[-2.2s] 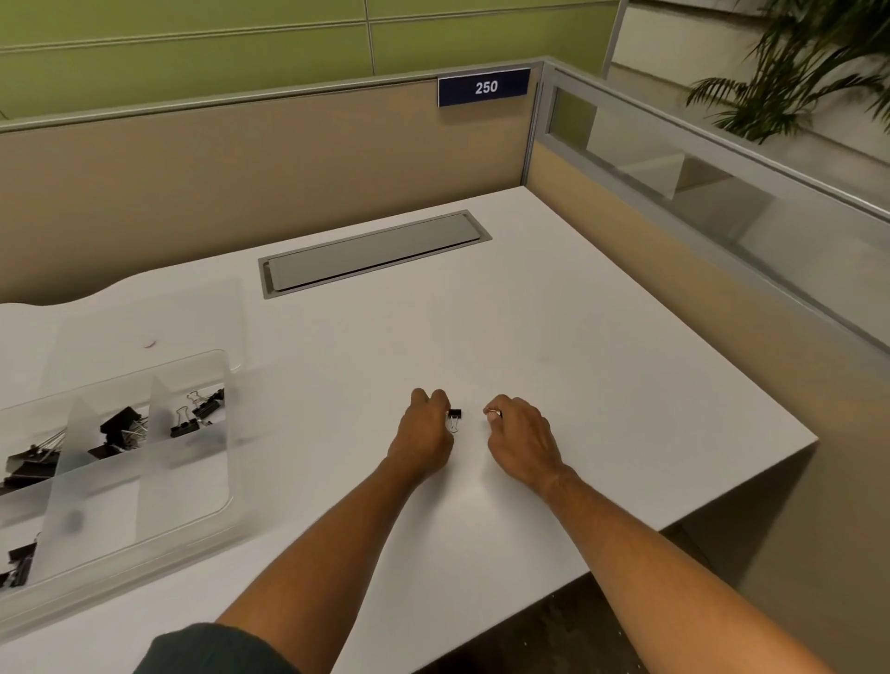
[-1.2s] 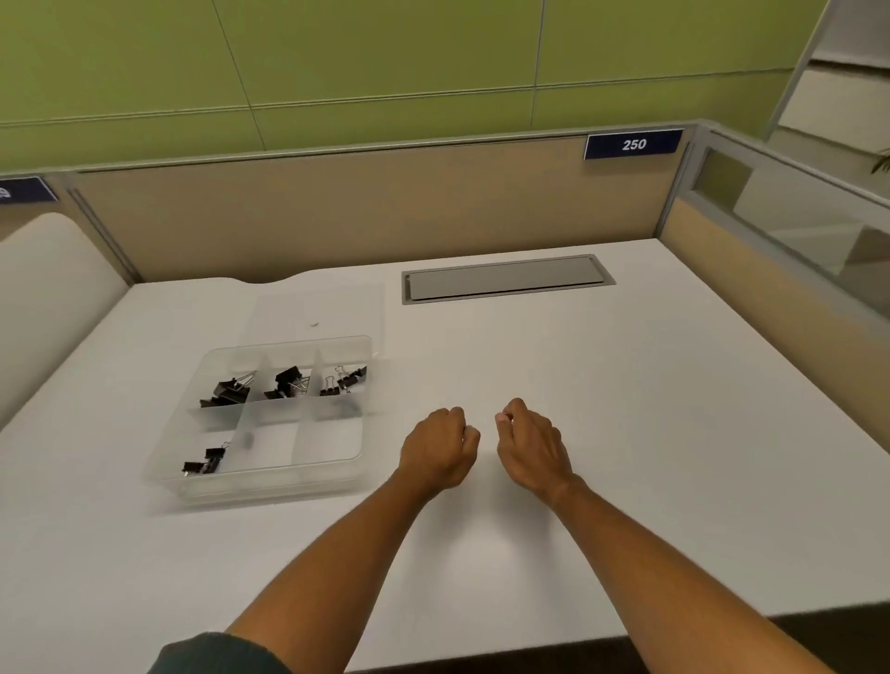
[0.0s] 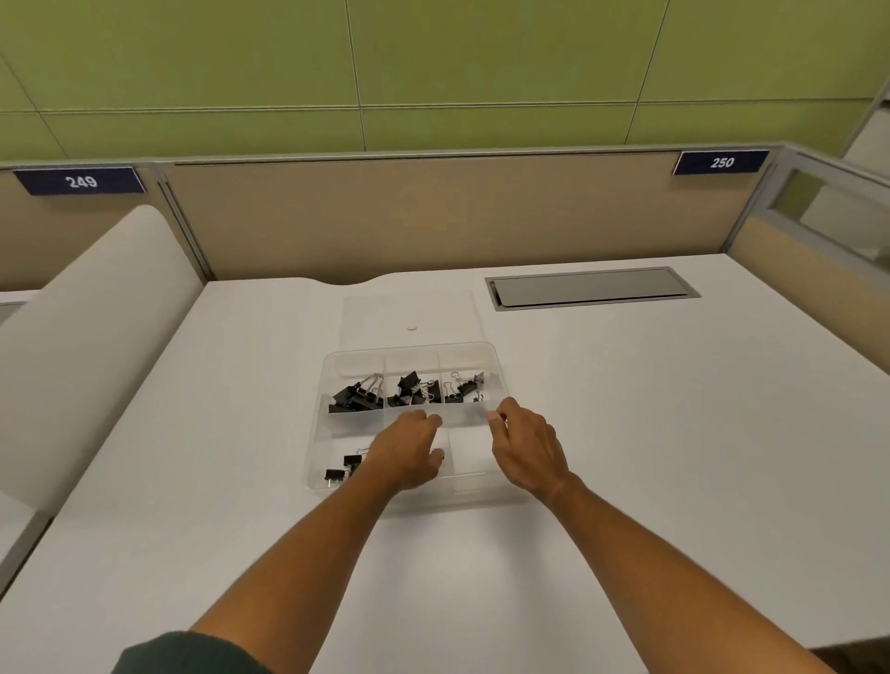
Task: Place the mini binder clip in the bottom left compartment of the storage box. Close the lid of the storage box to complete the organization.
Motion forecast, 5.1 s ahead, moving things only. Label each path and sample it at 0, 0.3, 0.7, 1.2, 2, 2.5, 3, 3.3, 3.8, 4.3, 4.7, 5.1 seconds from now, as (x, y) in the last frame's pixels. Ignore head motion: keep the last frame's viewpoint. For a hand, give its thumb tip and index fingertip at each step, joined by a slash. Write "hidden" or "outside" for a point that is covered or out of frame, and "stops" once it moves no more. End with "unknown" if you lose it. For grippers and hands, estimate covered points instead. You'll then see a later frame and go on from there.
clear plastic lid with orange dot: (412, 327) (412, 327) (412, 327) (412, 327) (412, 327) (412, 327) (412, 327) (412, 327) (412, 327) (411, 310) (407, 277) (404, 272)
left hand: (433, 447)/(436, 421) (417, 449)/(437, 423) (396, 419)/(401, 395) (377, 433)/(365, 388) (351, 437)/(341, 393) (358, 414)/(344, 373) (364, 354)/(344, 323) (361, 330)/(342, 316) (362, 317)/(346, 320) (350, 298)/(330, 296) (322, 268)/(332, 273) (291, 279)/(303, 277)
right hand: (494, 412)/(501, 427) (488, 409)/(493, 421) (449, 415)/(445, 418) (413, 432)/(411, 416) (417, 451)/(410, 407) (417, 417)/(442, 370) (426, 347)/(454, 312) (434, 325)/(463, 299) (445, 318)/(468, 326) (457, 301)/(480, 295) (468, 269)/(475, 270) (499, 273)/(492, 275)

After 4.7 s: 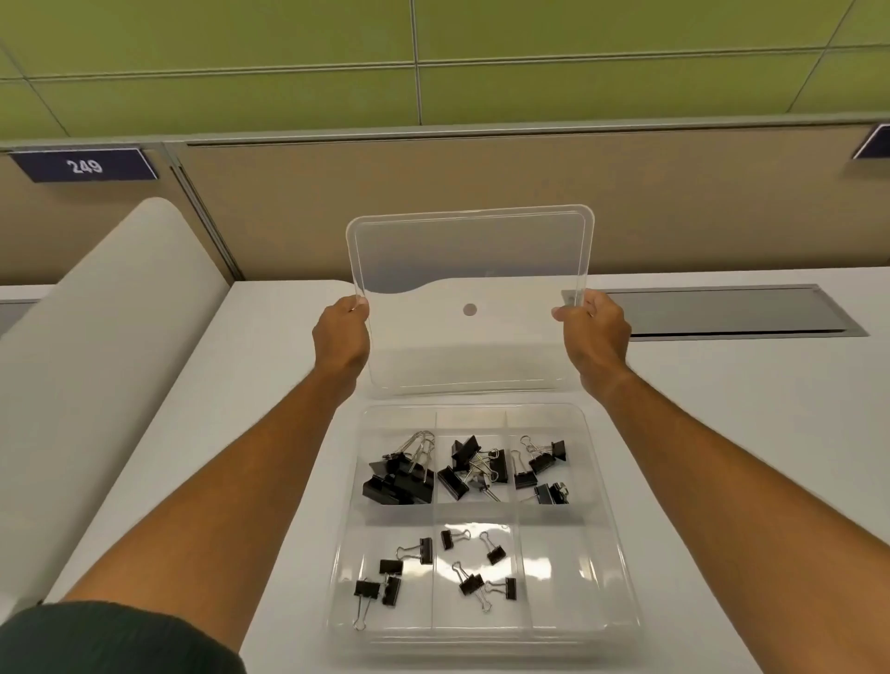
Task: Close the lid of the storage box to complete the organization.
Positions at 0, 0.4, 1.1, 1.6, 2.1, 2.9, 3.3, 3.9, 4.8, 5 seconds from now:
clear plastic lid with orange dot: (470, 308) (469, 315) (471, 457) (473, 488) (476, 495) (474, 496) (472, 506) stops
left hand: (358, 300)/(372, 304) (315, 326)/(331, 323) (335, 479)/(335, 462) (347, 484)/(340, 484) (351, 492)/(343, 493) (358, 498)/(339, 467) (431, 611)/(382, 481) (430, 632)/(383, 484) (355, 643)/(358, 487) (361, 635)/(362, 495)
right hand: (559, 308)/(567, 307) (613, 328)/(600, 328) (610, 465)/(611, 466) (604, 488)/(610, 497) (610, 499)/(619, 516) (604, 503)/(607, 474) (507, 609)/(557, 479) (510, 641)/(557, 490) (599, 658)/(584, 491) (600, 648)/(584, 493)

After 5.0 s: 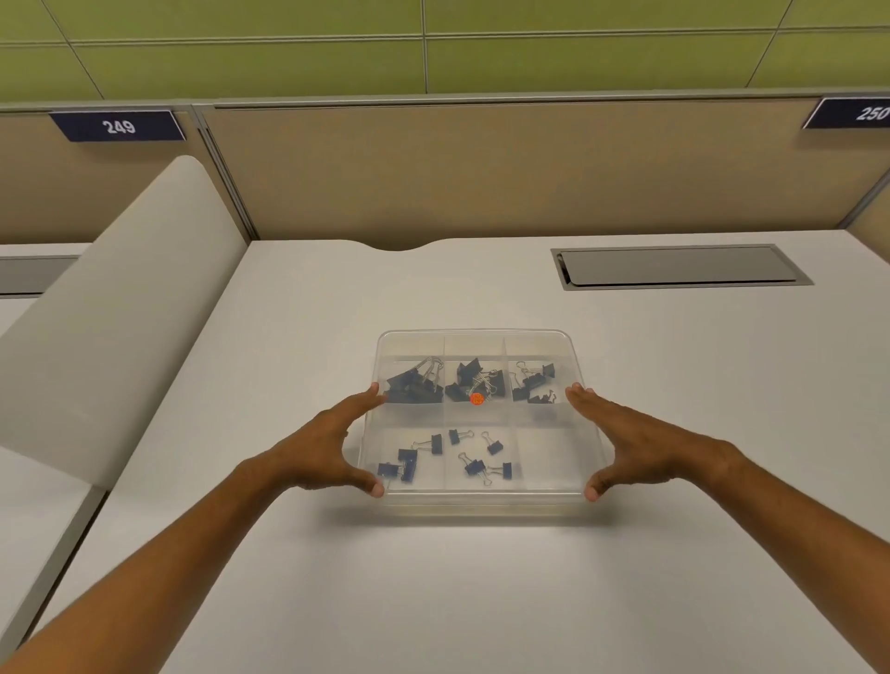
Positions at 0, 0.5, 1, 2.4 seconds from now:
left hand: (392, 483)/(386, 393) (372, 394)/(368, 386) (384, 332)/(382, 338) (435, 320)/(406, 339)
right hand: (577, 492)/(567, 390) (576, 396)/(582, 373) (555, 336)/(560, 342) (503, 321)/(534, 347)

